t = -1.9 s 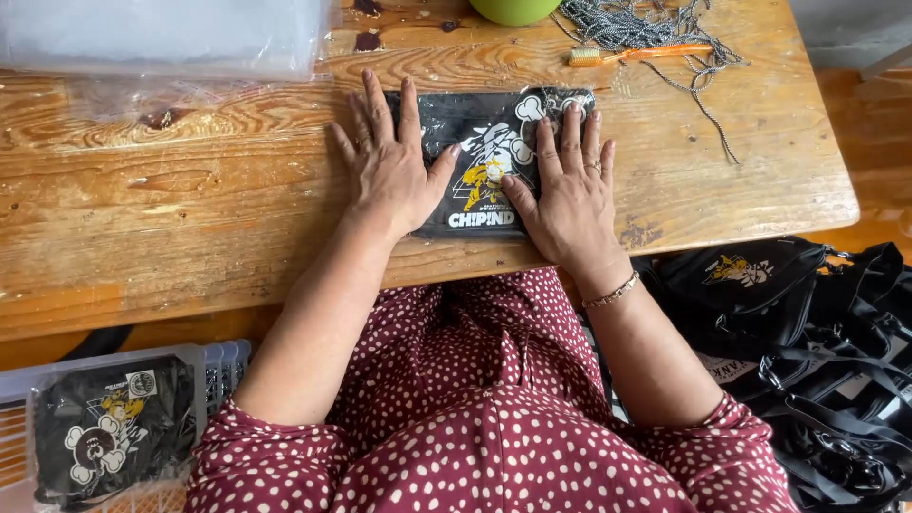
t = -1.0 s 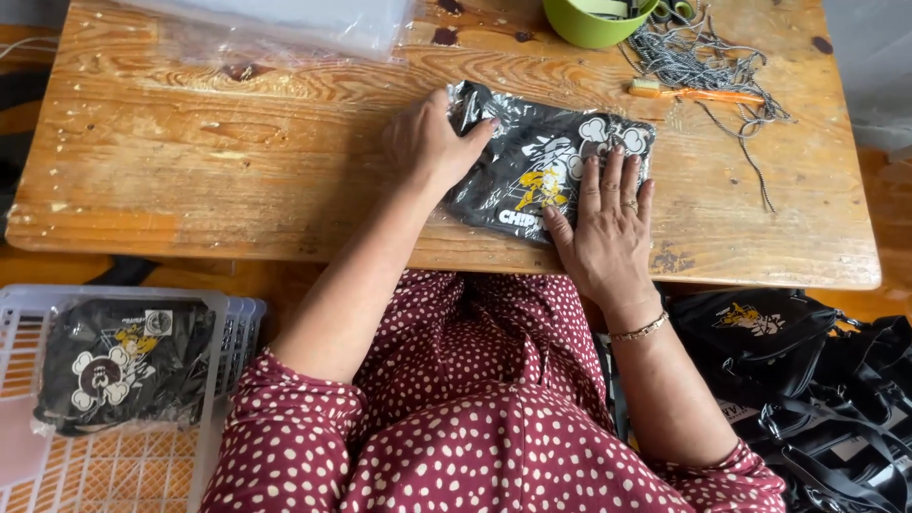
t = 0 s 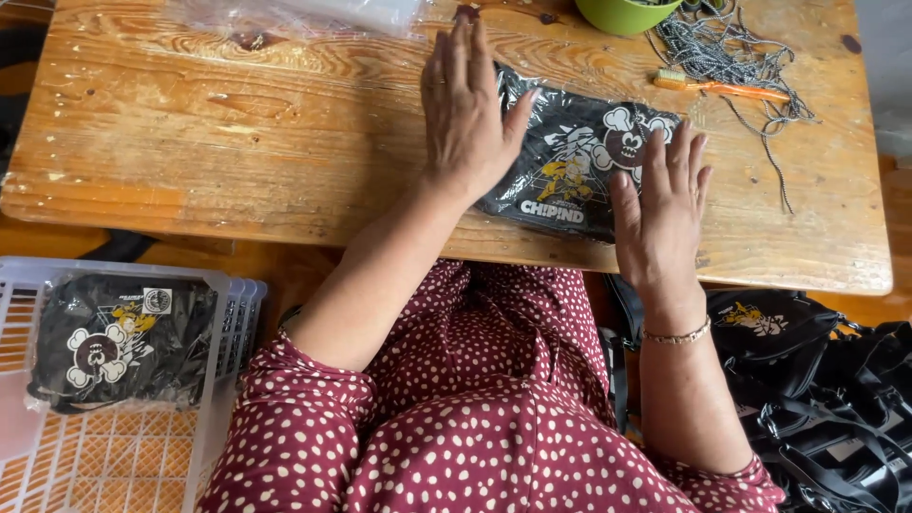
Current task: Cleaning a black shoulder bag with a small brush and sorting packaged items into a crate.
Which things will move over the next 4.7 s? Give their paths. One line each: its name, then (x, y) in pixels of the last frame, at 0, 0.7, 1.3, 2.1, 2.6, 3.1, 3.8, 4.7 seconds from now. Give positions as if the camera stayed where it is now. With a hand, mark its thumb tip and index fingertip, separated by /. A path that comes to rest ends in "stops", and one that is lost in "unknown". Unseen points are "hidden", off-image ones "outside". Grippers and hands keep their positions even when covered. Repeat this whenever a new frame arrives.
black printed pouch in clear plastic wrap: (573, 160) (561, 158) (571, 158) (572, 156) (568, 151) (546, 162) (486, 176) (268, 326)
left hand: (536, 87)/(478, 23) (557, 146)/(547, 91) (558, 109)/(551, 44) (544, 127)/(522, 62) (536, 137)/(470, 60) (542, 99)/(507, 84) (426, 129)/(409, 141) (192, 340)/(198, 296)
right hand: (617, 175)/(659, 125) (605, 173)/(635, 120) (614, 161)/(659, 110) (570, 186)/(603, 135) (570, 184)/(600, 138) (558, 198)/(590, 144) (549, 247)/(508, 240) (360, 343)/(341, 300)

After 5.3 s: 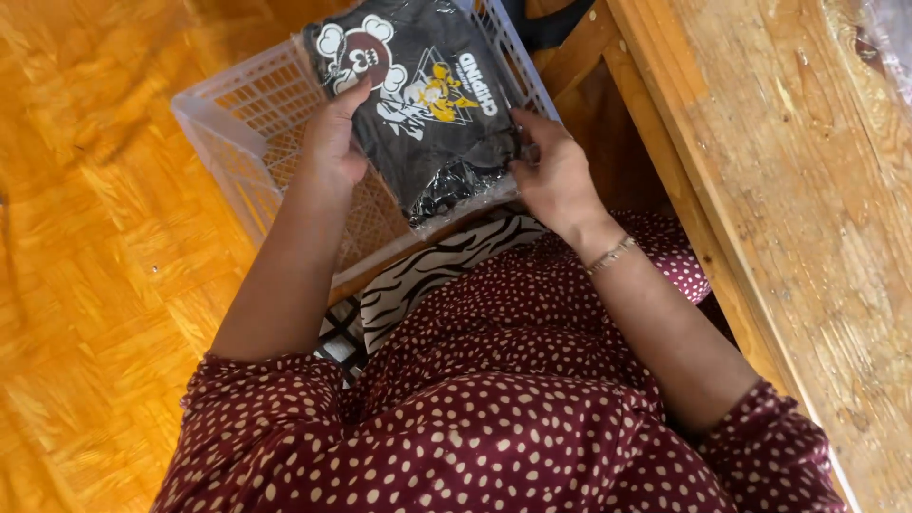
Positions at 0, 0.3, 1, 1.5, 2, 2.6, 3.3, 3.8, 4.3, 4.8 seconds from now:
black printed pouch in clear plastic wrap: (416, 107) (429, 93) (453, 94) stops
left hand: (376, 77)/(375, 76) (393, 77)/(390, 80) (437, 86)/(346, 33) (478, 80)/(461, 24) (479, 89)/(464, 38) (478, 90)/(463, 41) (487, 85)/(483, 66) (638, 143)/(644, 143) (706, 203)/(708, 202) outside
right hand: (520, 164)/(514, 111) (519, 136)/(505, 100) (535, 145)/(531, 134) (461, 195)/(471, 148) (446, 192)/(453, 160) (452, 166)/(455, 145) (594, 222)/(584, 219) unknown

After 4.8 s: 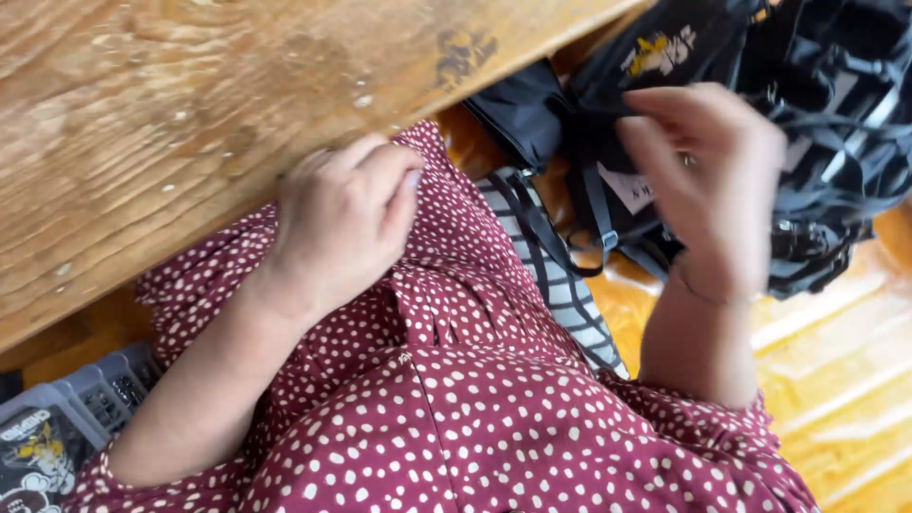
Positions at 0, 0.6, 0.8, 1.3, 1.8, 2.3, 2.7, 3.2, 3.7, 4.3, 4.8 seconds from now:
black shoulder bag with strap: (520, 117) (515, 93) (512, 117) (590, 211) (160, 133) outside outside (45, 66) (72, 38) (74, 37) (89, 43)
orange toothbrush: outside outside outside outside outside outside outside outside outside outside (235, 59)
left hand: (413, 175)/(425, 170) (513, 166)/(508, 108) (501, 161)/(496, 94) (488, 199)/(483, 165) outside outside outside (114, 45)/outside outside (135, 45)/outside (204, 114)/outside
right hand: (633, 123)/(633, 104) (504, 142)/(517, 111) (547, 150)/(549, 145) (677, 232)/(648, 219) (267, 61)/(227, 17) (333, 231)/(297, 224) outside outside outside outside (216, 46)/(240, 36)

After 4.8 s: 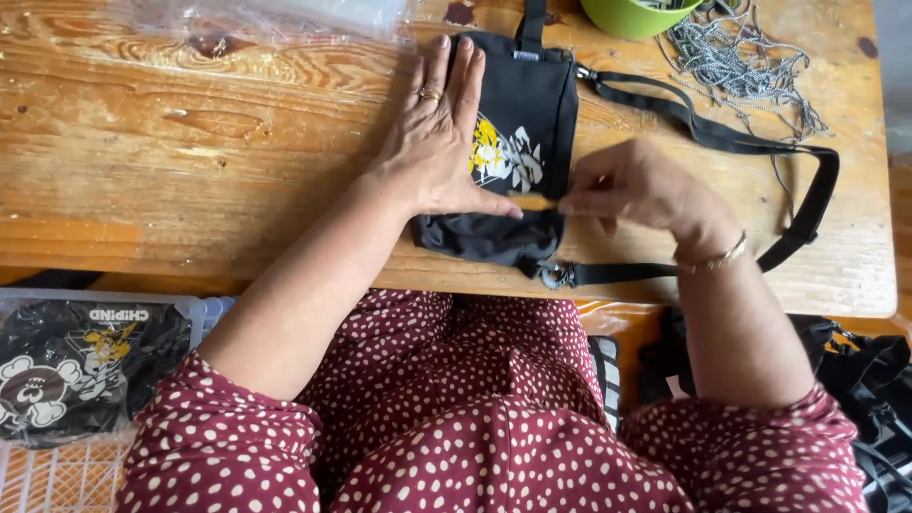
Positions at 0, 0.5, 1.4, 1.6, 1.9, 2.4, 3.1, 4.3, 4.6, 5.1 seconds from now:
orange toothbrush: (570, 205) (607, 111) (540, 165) (612, 100) (592, 92) (590, 88) (536, 76) (554, 233) (510, 220) (518, 233)
left hand: (521, 217)/(476, 57) (517, 218)/(476, 56) (520, 216)/(472, 51) (521, 214)/(472, 49) (523, 211)/(469, 48) (524, 210)/(458, 38) (522, 207)/(456, 31) (514, 119)/(481, 67) (507, 111)/(480, 69) (508, 127)/(473, 63)
right hand: (567, 194)/(588, 199) (595, 133)/(621, 146) (544, 151)/(573, 153) (588, 102)/(626, 115) (566, 99)/(605, 114) (573, 87)/(597, 90) (530, 76)/(546, 84) (550, 231)/(582, 237) (508, 217)/(534, 217) (519, 230)/(551, 231)

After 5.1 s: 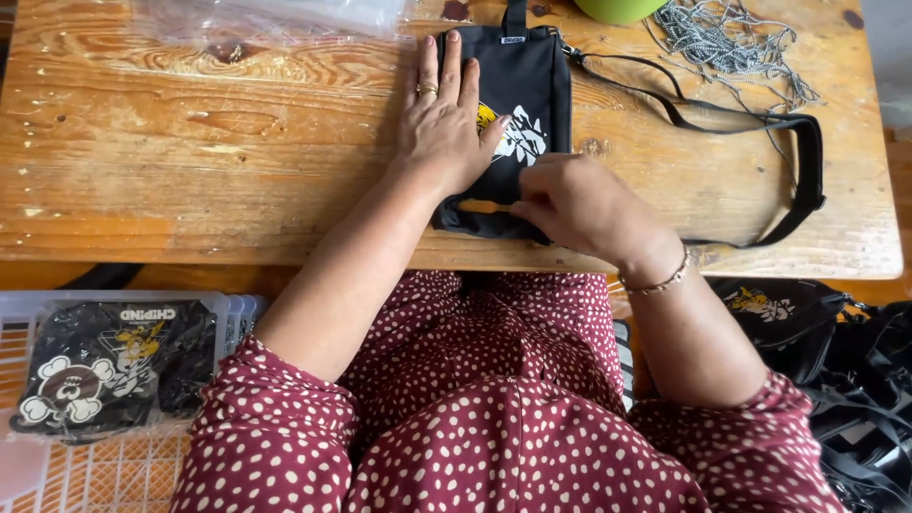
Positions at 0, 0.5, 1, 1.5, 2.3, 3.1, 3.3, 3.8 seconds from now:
orange toothbrush: (520, 209) (553, 202) (564, 189) (560, 139) (524, 120) (546, 85) (551, 77) (542, 83)
left hand: (506, 115)/(470, 57) (500, 111)/(467, 59) (513, 110)/(473, 60) (513, 112)/(466, 49) (512, 108)/(465, 46) (509, 98)/(448, 28) stops
right hand: (521, 210)/(553, 209) (550, 198)/(582, 198) (556, 184)/(578, 187) (546, 137)/(577, 141) (518, 122)/(551, 130) (512, 99)/(529, 111) (542, 79)/(558, 87) (528, 86)/(550, 91)

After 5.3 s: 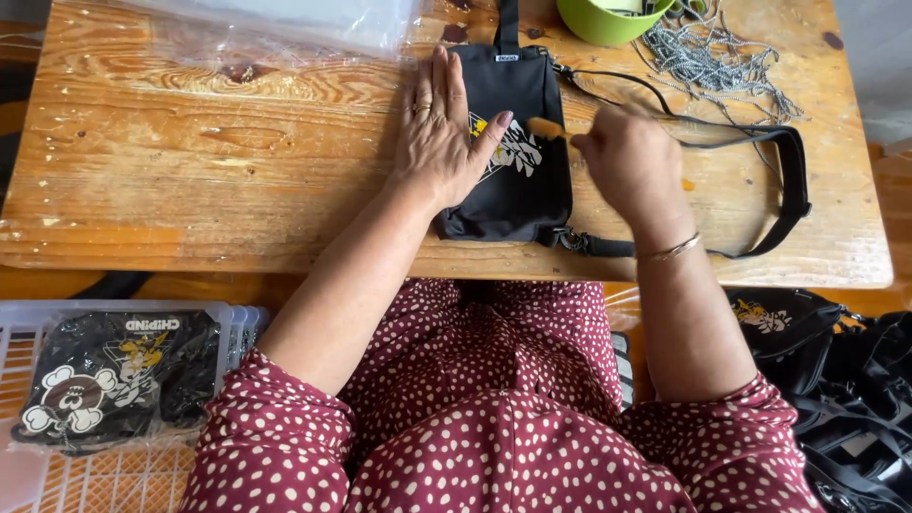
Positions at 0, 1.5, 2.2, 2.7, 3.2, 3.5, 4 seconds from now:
orange toothbrush: (587, 143) (559, 133) (531, 153) (579, 138) (569, 193) (572, 175) (571, 172)
left hand: (505, 116)/(452, 54) (508, 119)/(461, 62) (505, 118)/(459, 61) (506, 116)/(460, 61) (508, 124)/(464, 68) (510, 125)/(467, 73) (519, 138)/(471, 76)
right hand: (568, 146)/(598, 154) (540, 140)/(569, 145) (517, 146)/(543, 151) (562, 145)/(591, 156) (564, 187)/(596, 192) (565, 177)/(598, 182) (570, 160)/(594, 163)

